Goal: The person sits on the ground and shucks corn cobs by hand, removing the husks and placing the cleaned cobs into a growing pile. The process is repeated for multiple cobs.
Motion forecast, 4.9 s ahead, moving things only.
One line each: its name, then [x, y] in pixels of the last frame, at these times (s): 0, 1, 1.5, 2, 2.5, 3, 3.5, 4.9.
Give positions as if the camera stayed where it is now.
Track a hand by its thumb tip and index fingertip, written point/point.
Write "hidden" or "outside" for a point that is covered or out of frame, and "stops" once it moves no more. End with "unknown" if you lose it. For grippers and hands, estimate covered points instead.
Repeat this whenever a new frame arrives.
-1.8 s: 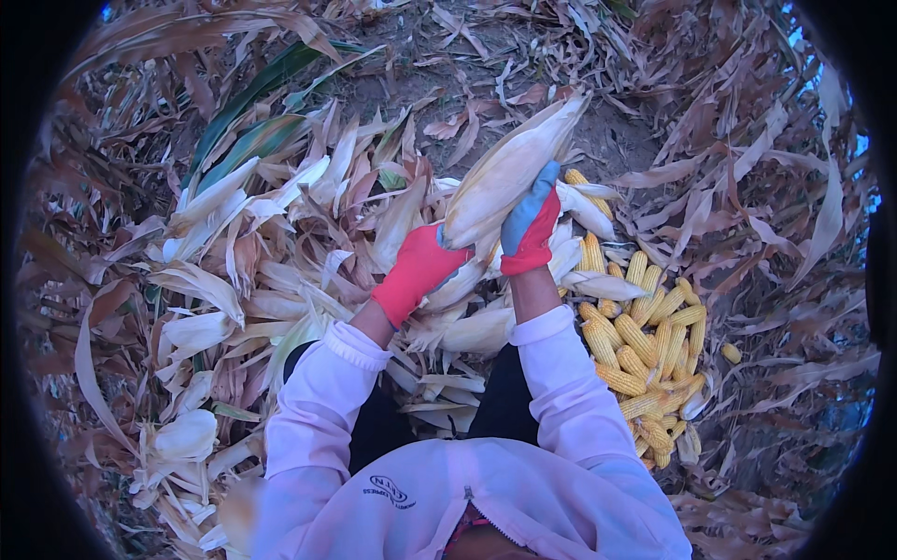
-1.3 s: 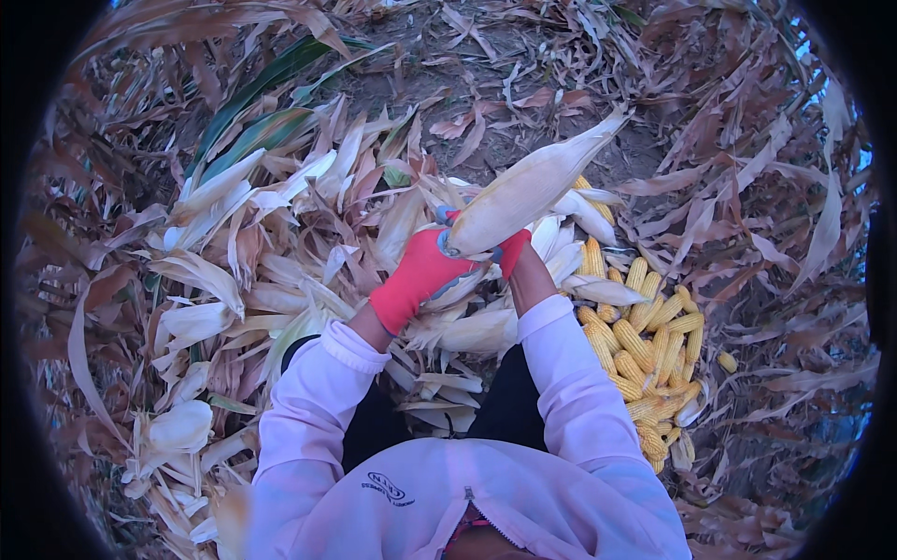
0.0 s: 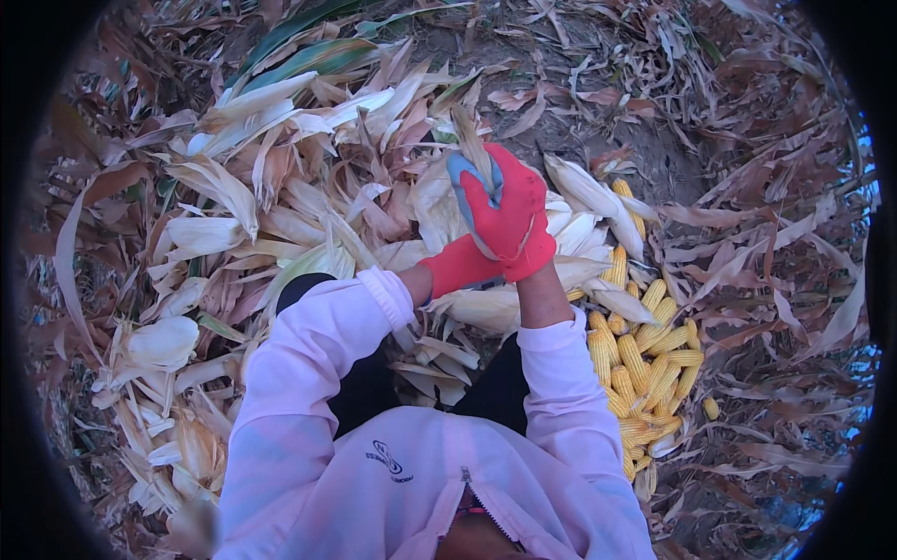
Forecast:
ear of corn: [484, 196] [492, 218] [488, 96] [543, 193] [527, 179] [479, 145] [445, 125] [517, 126]
left hand: [511, 269]/[513, 249] [515, 286]/[514, 260] [416, 101]/[425, 98] [522, 232]/[516, 184] [513, 236]/[519, 188] [482, 162]/[507, 163] [450, 120]/[468, 126] [512, 187]/[477, 115]
right hand: [468, 173]/[479, 149] [480, 178]/[489, 160] [617, 161]/[600, 171] [620, 159]/[570, 150] [566, 148]/[559, 141] [630, 165]/[606, 146] [528, 143]/[520, 125] [558, 138]/[527, 127]

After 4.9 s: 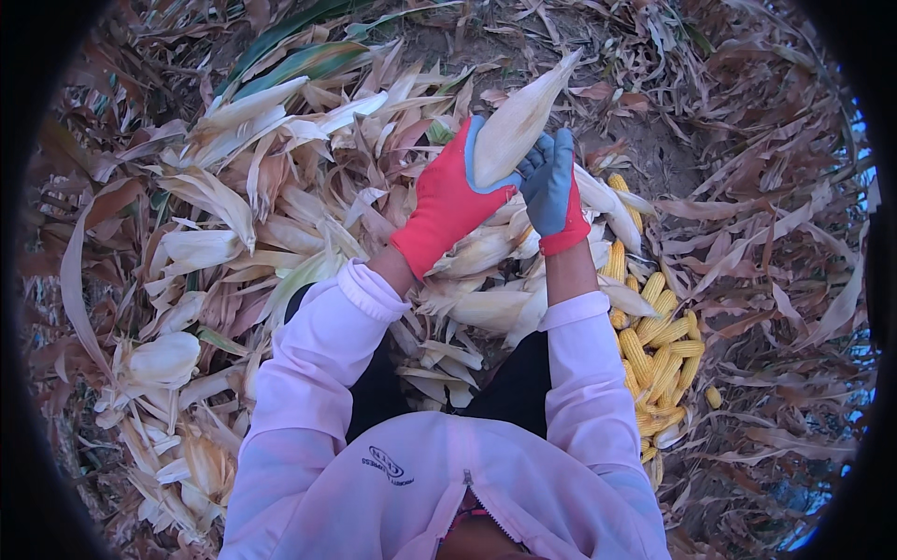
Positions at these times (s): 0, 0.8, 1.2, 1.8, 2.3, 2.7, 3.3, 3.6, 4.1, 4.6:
ear of corn: [514, 126] [523, 157] [525, 161] [528, 165] [488, 161] [422, 121] [458, 106] [466, 163] [473, 177] [538, 184]
left hand: [512, 188]/[474, 117] [496, 212]/[488, 161] [488, 210]/[481, 153] [495, 218]/[489, 173] [497, 156]/[504, 151] [397, 86]/[408, 87] [481, 124]/[440, 89] [479, 112]/[483, 109] [439, 99]/[473, 106] [392, 87]/[430, 91]
right hand: [556, 136]/[524, 126] [573, 144]/[566, 136] [586, 151]/[569, 146] [587, 150]/[564, 154] [575, 164]/[553, 148] [608, 160]/[582, 166] [480, 186]/[522, 141] [444, 221]/[469, 168] [463, 232]/[452, 196] [557, 166]/[538, 157]

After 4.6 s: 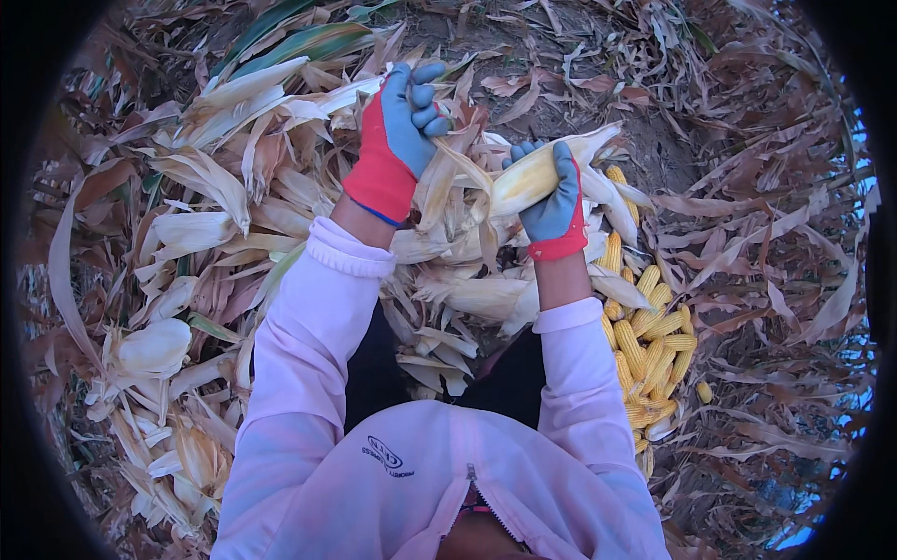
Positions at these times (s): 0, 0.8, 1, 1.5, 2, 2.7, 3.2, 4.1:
ear of corn: [544, 171] [592, 171] [588, 167] [561, 183] [473, 217] [568, 166] [595, 192] [548, 182]
left hand: [401, 66]/[439, 72] [539, 202]/[533, 151] [537, 209]/[536, 190] [511, 234]/[503, 224] [505, 282]/[509, 262] [519, 188]/[515, 175] [474, 135]/[439, 69] [514, 234]/[517, 201]
right hand: [564, 153]/[544, 144] [616, 157]/[612, 145] [634, 155]/[611, 137] [628, 144]/[587, 138] [439, 185]/[451, 182] [542, 174]/[565, 150] [648, 161]/[607, 153] [611, 162]/[601, 144]

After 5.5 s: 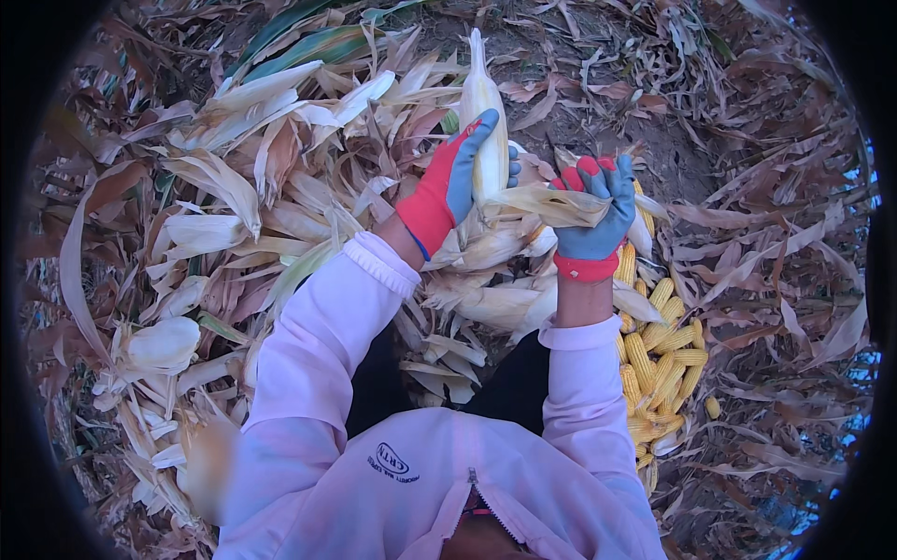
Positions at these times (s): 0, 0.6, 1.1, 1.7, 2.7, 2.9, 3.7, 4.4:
ear of corn: [485, 140] [435, 118] [455, 132] [403, 88] [504, 157] [523, 157] [529, 194] [434, 125]
left hand: [481, 116]/[500, 130] [434, 98]/[441, 94] [461, 107]/[463, 113] [382, 56]/[430, 57] [530, 157]/[519, 142] [531, 190]/[514, 153] [549, 205]/[550, 170] [388, 80]/[399, 80]
right hand: [631, 165]/[614, 186] [492, 174]/[513, 140] [543, 156]/[523, 152] [561, 161]/[541, 161] [490, 217]/[516, 175] [563, 171]/[562, 153] [587, 158]/[569, 160] [608, 158]/[580, 142]

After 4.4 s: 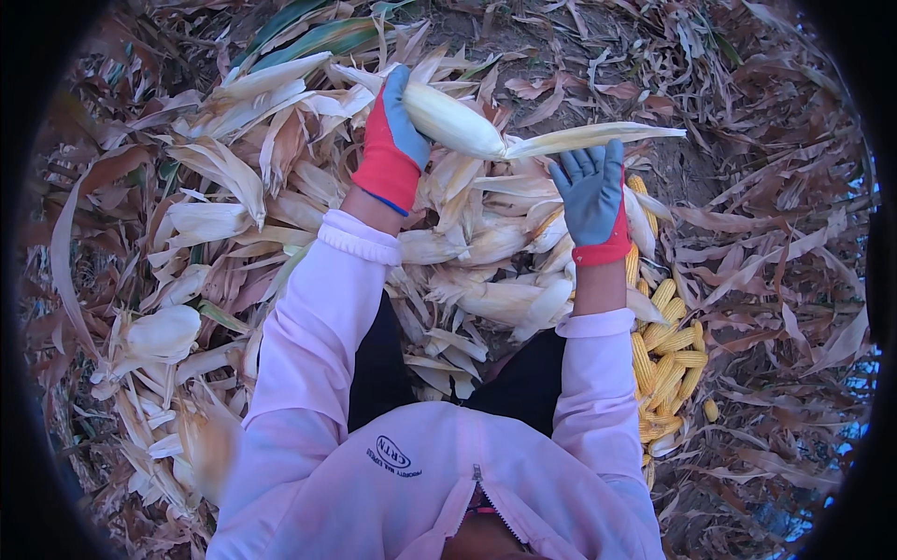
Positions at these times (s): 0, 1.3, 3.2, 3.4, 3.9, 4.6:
ear of corn: [442, 118] [518, 165] [610, 191] [648, 203] [625, 191] [567, 172]
left hand: [396, 71]/[407, 72] [486, 107]/[494, 112] [533, 167]/[530, 199] [530, 182]/[521, 209] [486, 136]/[475, 110] [545, 212]/[537, 163]
right hand: [615, 154]/[587, 138] [510, 216]/[528, 169] [669, 175]/[633, 159] [703, 199]/[675, 179] [622, 155]/[643, 150] [628, 152]/[611, 134]

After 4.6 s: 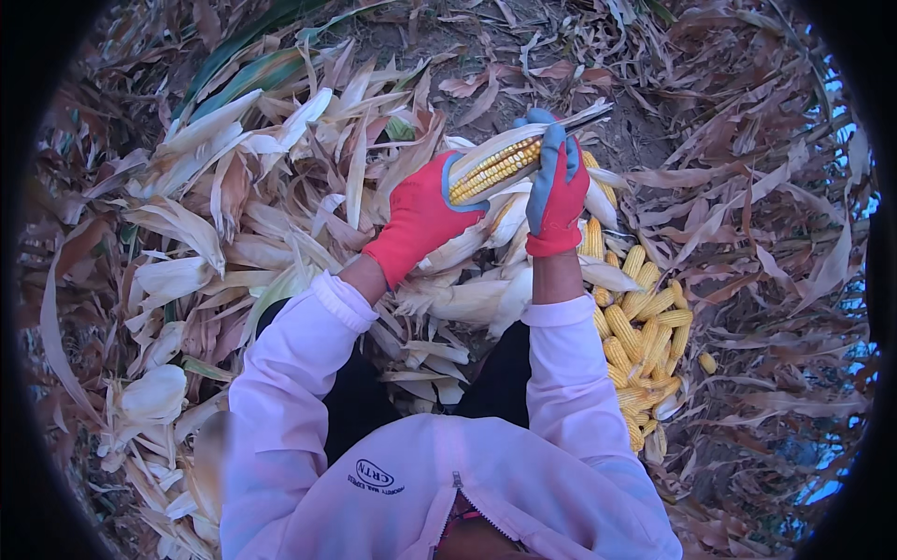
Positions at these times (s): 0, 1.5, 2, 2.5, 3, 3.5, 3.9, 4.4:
ear of corn: [500, 164] [488, 173] [429, 197] [346, 131] [355, 135] [321, 139] [373, 143] [389, 149]
left hand: [486, 208]/[470, 161] [499, 215]/[479, 175] [410, 119]/[429, 136] [253, 112]/[288, 105] [262, 112]/[299, 102] [248, 100]/[279, 98] [319, 81]/[344, 86] [311, 103]/[353, 101]
right hand: [558, 131]/[539, 117] [545, 150]/[534, 136] [500, 145]/[476, 161] [588, 150]/[575, 153] [627, 160]/[636, 143] [613, 157]/[599, 152] [442, 189]/[432, 163] [408, 200]/[443, 142]

